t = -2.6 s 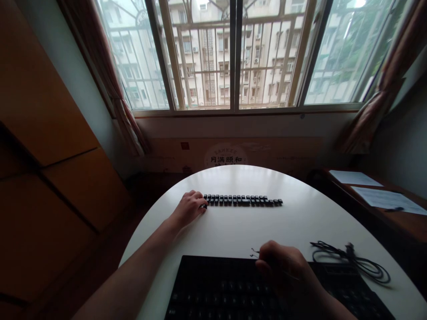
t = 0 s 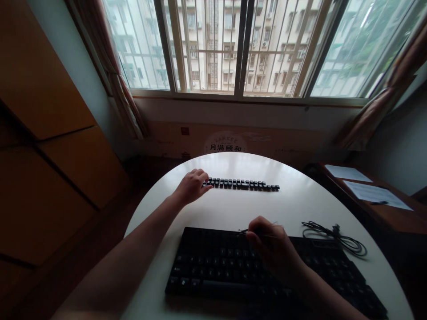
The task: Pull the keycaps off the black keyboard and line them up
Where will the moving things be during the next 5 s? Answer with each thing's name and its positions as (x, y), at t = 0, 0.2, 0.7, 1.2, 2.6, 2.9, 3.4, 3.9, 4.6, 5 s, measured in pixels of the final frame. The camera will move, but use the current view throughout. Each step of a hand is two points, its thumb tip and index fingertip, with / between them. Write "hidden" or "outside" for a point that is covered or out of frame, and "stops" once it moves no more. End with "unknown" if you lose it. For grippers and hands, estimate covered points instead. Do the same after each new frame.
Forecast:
wire keycap puller: (257, 233) (245, 236) (240, 237) (242, 246) (269, 207) (266, 211) (271, 210) (267, 212) (266, 217) (264, 218)
black keycap: hidden hidden hidden hidden (254, 215) (252, 219) (229, 194) (205, 185) stops
left hand: (211, 188)/(208, 186) (233, 212)/(222, 215) (248, 225)/(234, 232) (247, 222)/(236, 230) (255, 217)/(255, 216) (252, 224)/(254, 217) (236, 197)/(239, 196) (208, 185)/(211, 185) (209, 190)/(211, 188) (209, 189)/(210, 186)
right hand: (245, 238)/(249, 242) (234, 241)/(237, 245) (229, 245)/(232, 248) (231, 248)/(235, 251) (262, 203)/(262, 210) (258, 210)/(258, 216) (263, 206)/(262, 212) (259, 211)/(259, 216) (254, 217)/(256, 223) (253, 219)/(255, 225)

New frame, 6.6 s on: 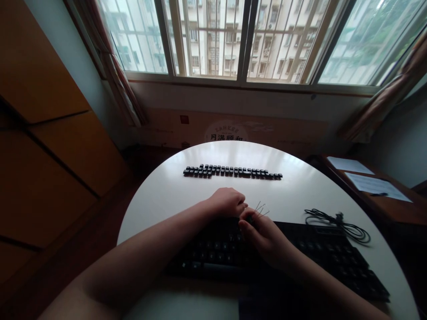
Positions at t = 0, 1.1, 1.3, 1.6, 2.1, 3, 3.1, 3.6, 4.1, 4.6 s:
wire keycap puller: (251, 219) (270, 205) (273, 201) (273, 199) (281, 195) (275, 202) (275, 201) (273, 203) (273, 203) (275, 201)
black keycap: hidden (248, 216) (258, 208) (257, 200) (244, 188) (214, 171) (214, 173) (212, 174) (211, 173) (216, 174)
left hand: (248, 207)/(238, 209) (249, 197)/(241, 202) (250, 194)/(250, 196) (257, 208)/(259, 202) (248, 192)/(253, 189) (214, 173)/(217, 171) (214, 175)/(217, 173) (213, 176)/(216, 172) (212, 175)/(214, 172) (213, 161)/(214, 160)
right hand: (239, 223)/(242, 228) (264, 203)/(263, 211) (262, 200)/(263, 206) (263, 200)/(261, 202) (270, 194)/(270, 199) (263, 202)/(265, 206) stops

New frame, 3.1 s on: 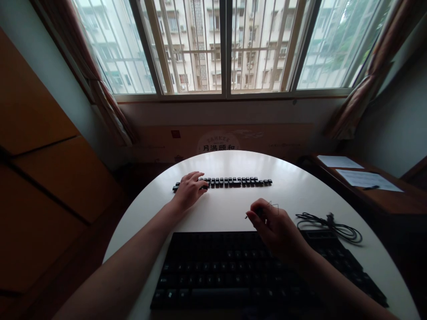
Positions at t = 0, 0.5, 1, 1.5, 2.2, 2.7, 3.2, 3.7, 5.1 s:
wire keycap puller: (261, 212) (259, 214) (259, 215) (261, 212) (242, 231) (239, 246) (239, 248) (242, 247) (270, 205)
left hand: (204, 189)/(207, 186) (204, 190)/(207, 186) (203, 189)/(205, 185) (201, 176)/(202, 174) (242, 218)/(233, 225) (244, 217)/(233, 225) (245, 216)/(233, 226) (245, 217)/(232, 226) (242, 209)/(245, 207)
right hand: (248, 215)/(252, 219) (246, 217)/(251, 221) (246, 216)/(251, 221) (248, 215)/(251, 221) (233, 236)/(237, 241) (227, 261)/(233, 262) (227, 260)/(234, 260) (230, 255)/(234, 256) (258, 205)/(261, 211)

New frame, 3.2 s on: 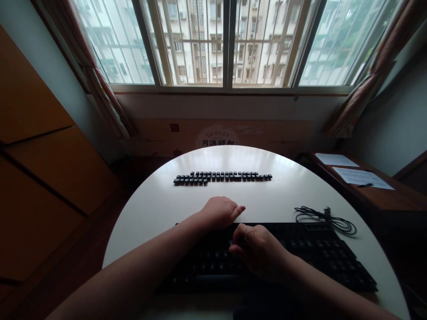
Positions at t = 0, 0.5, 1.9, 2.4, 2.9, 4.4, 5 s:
wire keycap puller: (242, 237) (244, 237) (272, 197) (271, 200) (265, 205) (264, 207) (267, 214)
black keycap: hidden hidden (240, 201) (206, 159) (210, 182) (208, 180) (210, 183)
left hand: (245, 208)/(233, 219) (245, 209)/(233, 218) (244, 202)/(246, 200) (214, 162)/(213, 161) (211, 183)/(214, 182) (210, 183)/(210, 180) (241, 206)/(233, 212)
right hand: (230, 248)/(237, 249) (233, 244)/(236, 245) (261, 198)/(263, 203) (259, 200)/(261, 206) (253, 206)/(256, 212) (251, 210)/(256, 216) (252, 219)/(257, 225)

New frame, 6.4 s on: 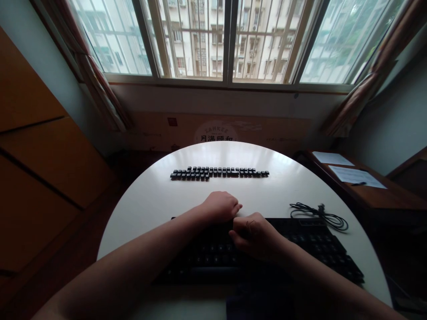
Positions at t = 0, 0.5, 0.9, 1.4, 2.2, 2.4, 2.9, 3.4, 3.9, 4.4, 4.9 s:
wire keycap puller: (244, 228) (248, 227) (261, 219) (272, 209) (278, 202) (278, 202) (276, 200) (269, 203) (267, 203) (277, 192) (273, 198)
black keycap: hidden hidden (240, 229) (246, 217) (252, 211) (252, 210) (249, 202) (247, 199) (246, 196) (230, 175) (208, 138)
left hand: (242, 206)/(232, 213) (241, 207)/(232, 213) (242, 207)/(232, 214) (240, 195)/(231, 208) (225, 196)/(232, 200) (227, 202)/(232, 205) (240, 194)/(248, 194) (251, 199)/(252, 197) (245, 200)/(256, 189) (232, 176)/(239, 174) (214, 142)/(207, 138)
right hand: (233, 234)/(246, 241) (235, 230)/(249, 240) (246, 216)/(256, 230) (257, 204)/(265, 220) (265, 193)/(271, 210) (266, 193)/(271, 209) (265, 192)/(267, 206) (254, 199)/(255, 208) (253, 198)/(253, 202) (265, 187)/(267, 195) (260, 192)/(263, 202)

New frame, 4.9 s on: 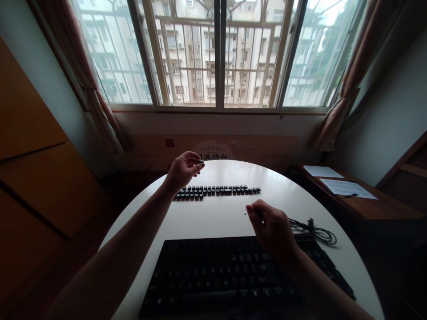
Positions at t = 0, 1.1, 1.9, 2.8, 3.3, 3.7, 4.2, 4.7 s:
black keycap: (201, 162) (209, 204) (207, 200) (208, 200) (206, 198) stops
left hand: (206, 165)/(200, 161) (210, 207)/(212, 208) (208, 202)/(210, 201) (207, 199)/(209, 198) (205, 198)/(206, 197) (205, 197)/(206, 196) (198, 192)/(200, 192) (205, 189)/(203, 190)

